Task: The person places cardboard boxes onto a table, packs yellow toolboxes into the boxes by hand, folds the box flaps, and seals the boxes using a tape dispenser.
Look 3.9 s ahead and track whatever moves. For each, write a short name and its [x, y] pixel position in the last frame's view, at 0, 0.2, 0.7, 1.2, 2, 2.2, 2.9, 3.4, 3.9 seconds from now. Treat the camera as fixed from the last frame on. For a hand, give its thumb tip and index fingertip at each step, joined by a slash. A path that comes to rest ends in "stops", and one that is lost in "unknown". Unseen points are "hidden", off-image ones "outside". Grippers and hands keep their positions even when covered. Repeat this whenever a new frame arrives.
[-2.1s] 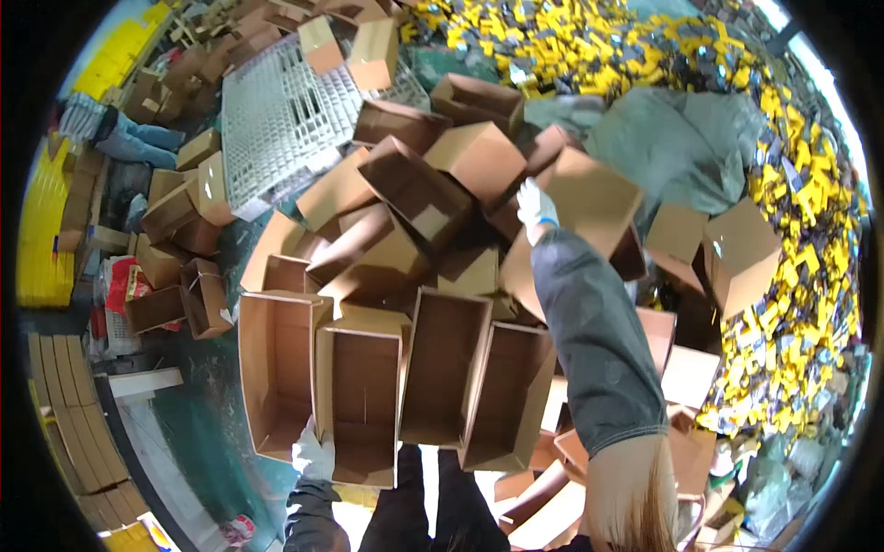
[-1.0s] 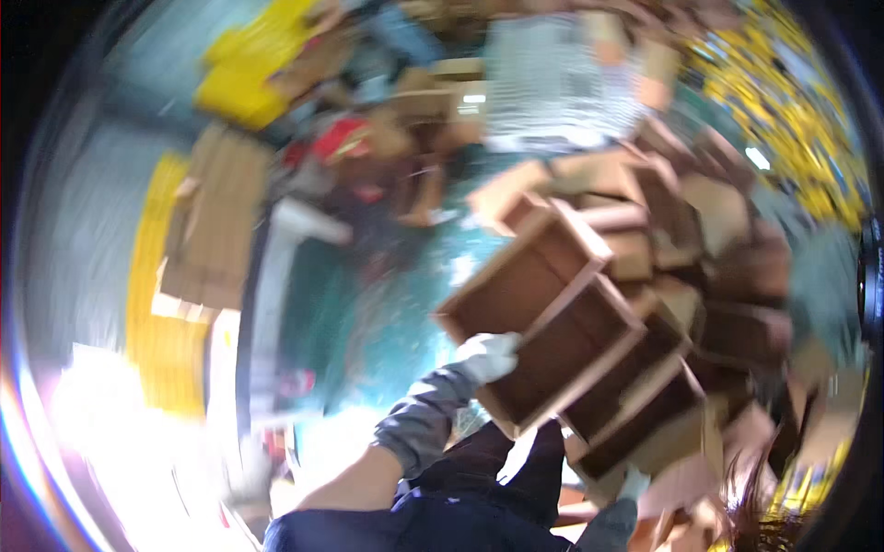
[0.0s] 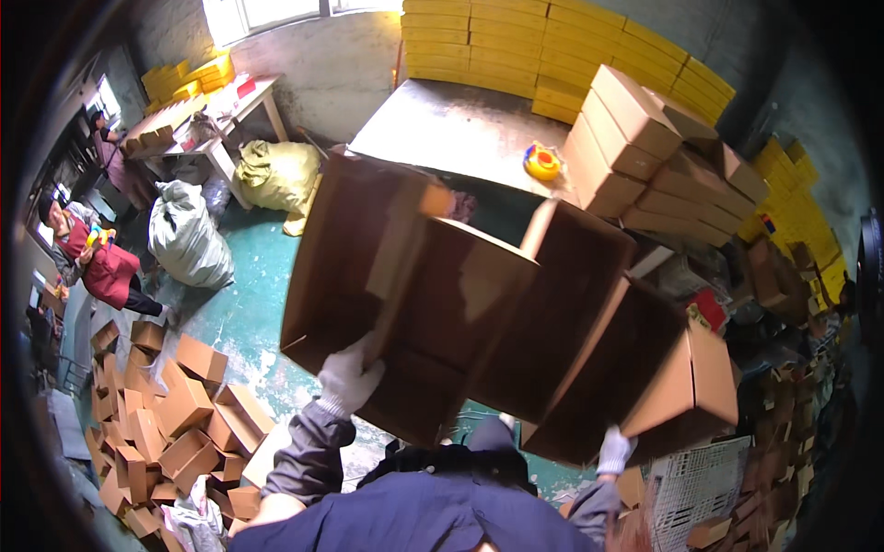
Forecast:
brown cardboard box: [352, 259] [303, 240] [341, 114] [359, 119] [381, 97] stops
brown cardboard box: [442, 328] [386, 274] [382, 145] [390, 147] [438, 85] stops
brown cardboard box: [550, 310] [475, 241] [443, 143] [453, 139] [476, 98] stops
brown cardboard box: [608, 370] [553, 284] [489, 190] [512, 195] [530, 166] [533, 173] [531, 177] [523, 147] [515, 145]
brown cardboard box: [684, 393] [645, 283] [563, 195] [581, 207] [604, 174] [622, 181] [618, 183] [591, 146] [567, 156]
orange tape dispenser with yellow tape: [541, 163] [541, 163] [541, 163] [541, 163] [554, 161] [557, 161] [544, 127] [524, 98] [524, 98]
left hand: [380, 362]/[375, 333] [342, 315]/[337, 296] [348, 146]/[342, 142] [366, 148]/[360, 148] [497, 148]/[494, 148] [535, 167]/[547, 160] [552, 131]/[554, 128] [502, 120]/[492, 123] [496, 124]/[486, 108]
right hand: [607, 432]/[608, 430] [577, 320]/[584, 327] [518, 195]/[527, 210] [537, 202]/[543, 217] [553, 175]/[571, 181] [566, 185]/[579, 192] [561, 188]/[574, 195] [555, 144]/[567, 146] [548, 154]/[569, 155]

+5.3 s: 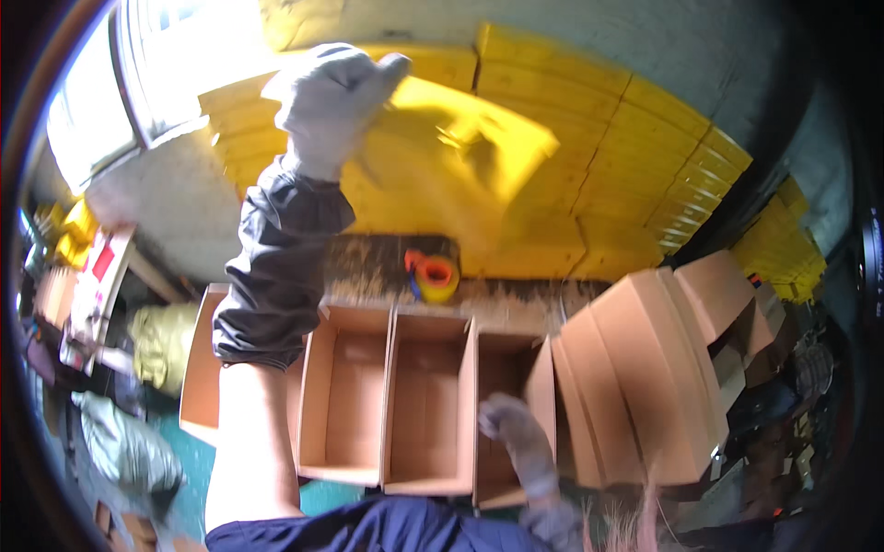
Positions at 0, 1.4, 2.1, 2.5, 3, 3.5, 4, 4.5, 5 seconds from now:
yellow toolbox: [442, 155] [421, 409] [421, 393] [417, 378] [397, 401] stops
yellow toolbox: hidden hidden [386, 83] [378, 68] [383, 112] [383, 421] [366, 380] [336, 379] [372, 397]
left hand: [404, 71]/[371, 99] [414, 414]/[406, 388] [440, 266]/[444, 256] [397, 100]/[389, 98] [364, 128]/[354, 130] [343, 389]/[349, 367] [333, 368]/[348, 372] [375, 401]/[372, 394] [251, 124]/[254, 117]
right hand: [511, 420]/[494, 405] [432, 391]/[447, 371] [420, 392]/[427, 370] [405, 396]/[418, 368] [422, 381]/[428, 362] [435, 381]/[404, 370] [383, 338]/[391, 336] [387, 368]/[402, 351] [359, 380]/[370, 356]

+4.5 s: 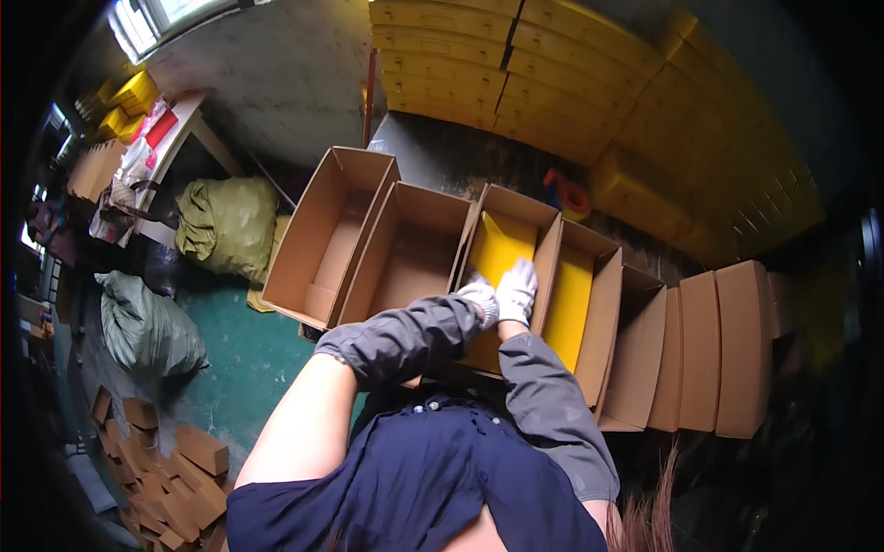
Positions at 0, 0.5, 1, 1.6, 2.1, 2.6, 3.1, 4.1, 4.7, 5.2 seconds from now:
yellow toolbox: [497, 283] [528, 311] [531, 310] [538, 292] stops
yellow toolbox: outside outside [524, 0] [478, 270] [475, 261] [468, 272] [465, 284] [467, 253] stops
yellow toolbox: [445, 14] [445, 14] [445, 14] [445, 14] [445, 14] [445, 14] [445, 14] [451, 155] [387, 205] [402, 225]
left hand: [529, 318]/[525, 310] [532, 23]/[533, 18] [545, 2]/[524, 1] [507, 258]/[503, 240] [464, 225]/[484, 239] [460, 271]/[452, 242] [529, 72]/[535, 73] [395, 149]/[413, 147] [376, 170]/[411, 185] [402, 199]/[404, 203]
right hand: [552, 292]/[569, 283] [522, 292]/[544, 276] [526, 287]/[544, 273] [578, 247]/[557, 232] [533, 228]/[521, 230] [491, 249]/[515, 246] [460, 268]/[482, 244] [507, 240]/[487, 234] [459, 188]/[447, 191] [440, 204]/[471, 206]

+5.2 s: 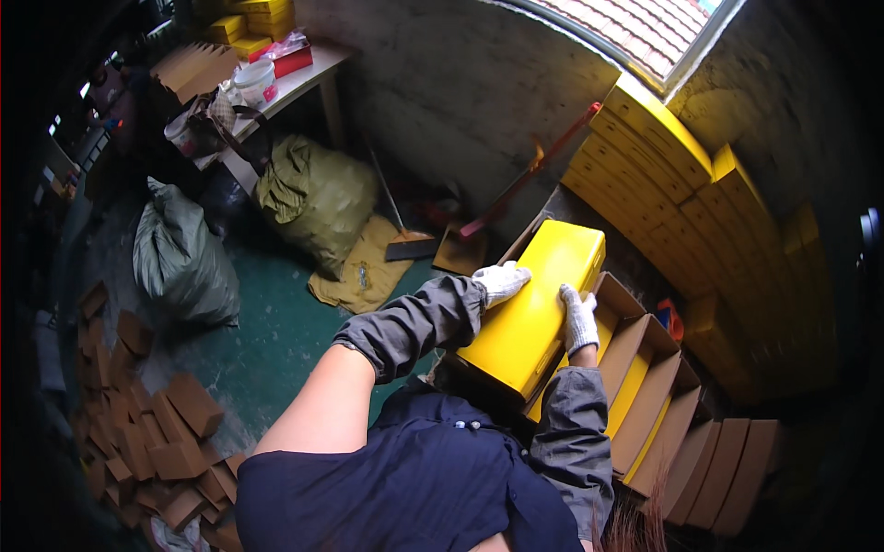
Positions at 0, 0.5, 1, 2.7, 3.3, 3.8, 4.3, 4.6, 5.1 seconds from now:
yellow toolbox: [711, 338] [711, 338] [711, 338] [711, 338] [711, 338] [705, 327] [742, 399] [700, 482] [691, 471]

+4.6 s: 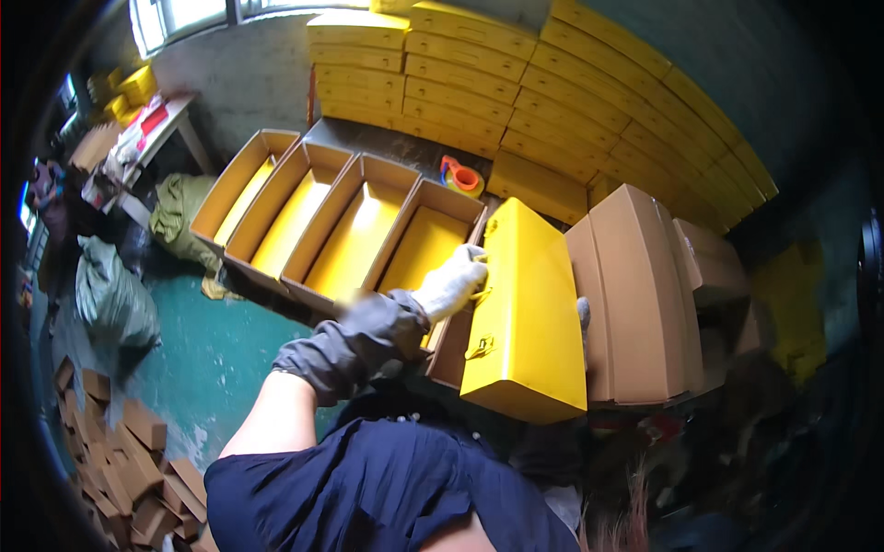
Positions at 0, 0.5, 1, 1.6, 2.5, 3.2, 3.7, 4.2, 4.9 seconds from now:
orange tape dispenser with yellow tape: [461, 178] [461, 178] [461, 178] [461, 178] [506, 182] [548, 305] [563, 322] [548, 358] [547, 364]
yellow toolbox: [528, 310] [513, 304] [491, 310] [484, 309] [503, 294] stops
left hand: [481, 268]/[483, 259] [499, 258]/[503, 274] [490, 288]/[467, 272] [502, 196]/[500, 195] [495, 215]/[504, 186] [511, 347]/[517, 280] [526, 353]/[550, 314] [487, 365]/[531, 317] [491, 374]/[545, 330]
right hand: [571, 319]/[537, 307] [562, 285]/[540, 281] [511, 293]/[533, 296] [470, 293]/[493, 274] [518, 280]/[507, 269] [546, 346]/[619, 316] [578, 345]/[594, 343] [628, 396]/[624, 391] [620, 426]/[618, 417]

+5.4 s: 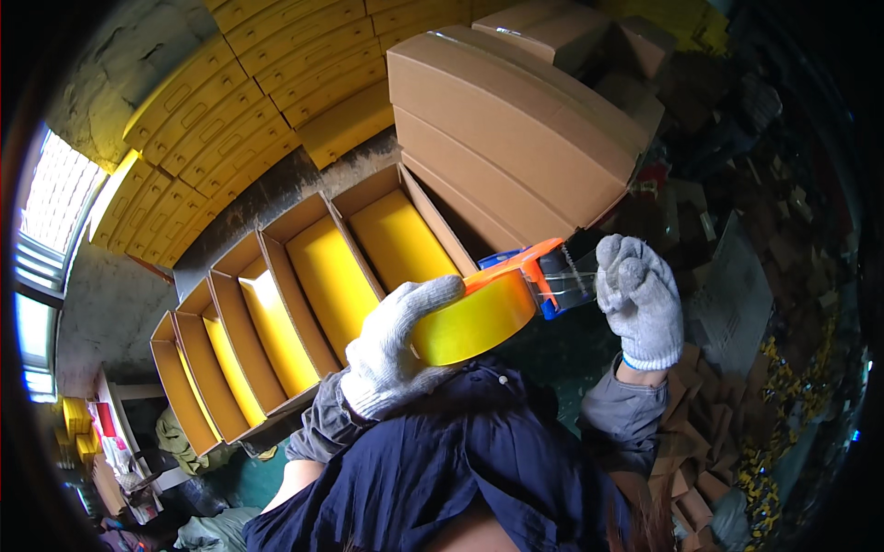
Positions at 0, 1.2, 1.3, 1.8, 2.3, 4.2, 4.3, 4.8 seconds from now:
brown cardboard box: [403, 241] [403, 241] [403, 241] [403, 241] [403, 241] [439, 271] stops
orange tape dispenser with yellow tape: [486, 304] [460, 321] [461, 326] [467, 332] [522, 338] [545, 321] [521, 329] [495, 292]
left hand: [462, 352]/[455, 284] [434, 364]/[439, 299] [433, 370]/[440, 304] [442, 383]/[431, 314] [479, 338]/[492, 305] [421, 233]/[386, 195] [406, 205]/[396, 197] [406, 219]/[378, 201]
right hand: [631, 267]/[614, 268] [543, 293]/[556, 281] [547, 293]/[554, 295] [595, 234]/[591, 208] [598, 340]/[548, 298] [530, 310]/[540, 305] [505, 326]/[518, 317] [503, 307]/[490, 297]

